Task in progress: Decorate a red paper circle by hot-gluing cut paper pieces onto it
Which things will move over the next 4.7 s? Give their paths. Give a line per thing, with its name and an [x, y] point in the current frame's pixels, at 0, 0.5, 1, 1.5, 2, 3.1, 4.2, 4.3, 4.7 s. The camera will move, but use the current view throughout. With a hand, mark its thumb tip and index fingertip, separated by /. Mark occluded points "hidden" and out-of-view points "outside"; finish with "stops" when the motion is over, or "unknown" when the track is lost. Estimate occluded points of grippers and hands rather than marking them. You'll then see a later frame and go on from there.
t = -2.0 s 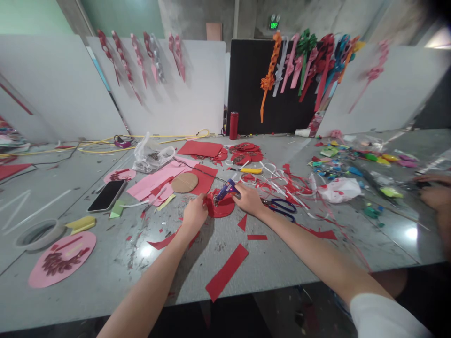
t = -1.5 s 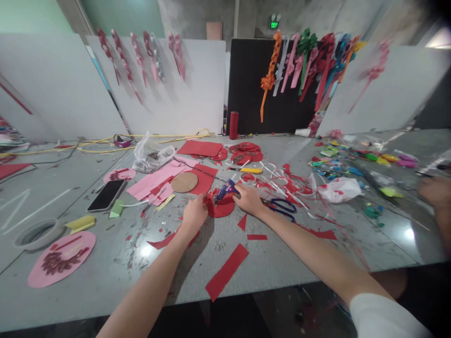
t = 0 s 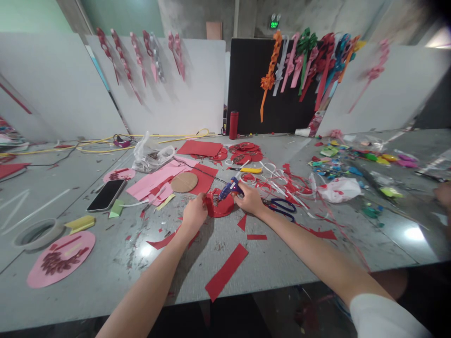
left hand: [203, 205]/[206, 197] [203, 205]/[206, 196] [200, 202]/[203, 197] [173, 230]/[170, 231] [172, 230]/[167, 233] [213, 200]/[212, 202] [214, 201]/[214, 204] [214, 202]/[214, 204] [206, 205]/[216, 201]

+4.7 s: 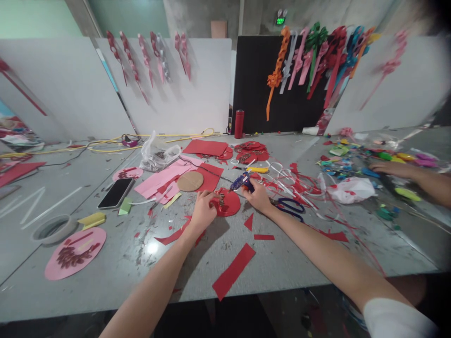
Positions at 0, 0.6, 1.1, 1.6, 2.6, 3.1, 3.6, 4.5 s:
left hand: [212, 204]/[222, 200] [208, 211]/[224, 208] [210, 211]/[224, 208] [210, 212]/[225, 209] [209, 209]/[225, 204] [210, 209]/[225, 204] [210, 208]/[224, 205] [211, 209]/[225, 208]

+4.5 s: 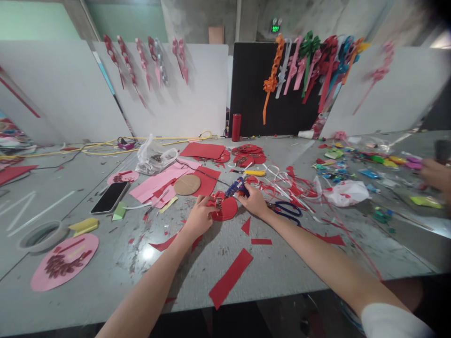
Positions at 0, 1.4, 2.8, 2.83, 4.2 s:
blue hot glue gun: [237, 187] [231, 193] stops
left hand: [208, 214]/[222, 212] [202, 209]/[212, 209] stops

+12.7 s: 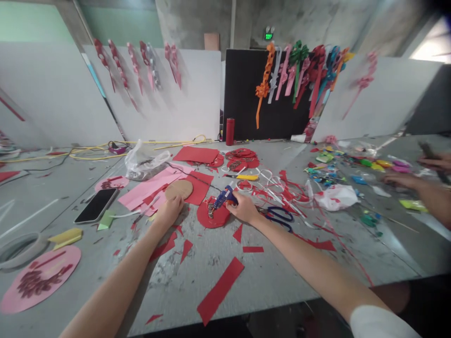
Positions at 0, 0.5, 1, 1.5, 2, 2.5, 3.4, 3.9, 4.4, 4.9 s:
handful of sunflower seeds: hidden [167, 193] [172, 209] stops
left hand: [182, 201]/[181, 205] [181, 199]/[181, 201] [195, 209]/[199, 212] [204, 213]/[205, 214] [204, 213]/[206, 216] [206, 214]/[208, 218] [208, 216]/[210, 218] [211, 217]/[211, 219] [210, 217]/[211, 218] [200, 219]/[211, 217]

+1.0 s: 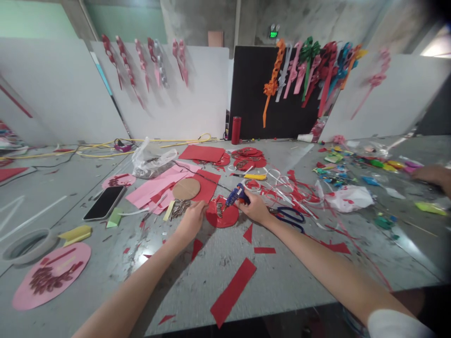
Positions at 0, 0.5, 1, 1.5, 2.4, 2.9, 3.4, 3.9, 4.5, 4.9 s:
left hand: [204, 207]/[208, 211] [213, 212]/[214, 213] [213, 212]/[215, 215] [215, 213]/[217, 218] [217, 215]/[219, 217] [220, 216]/[220, 219] [219, 216]/[220, 217] [209, 218]/[220, 216] [209, 220]/[223, 218] [209, 221]/[222, 220]

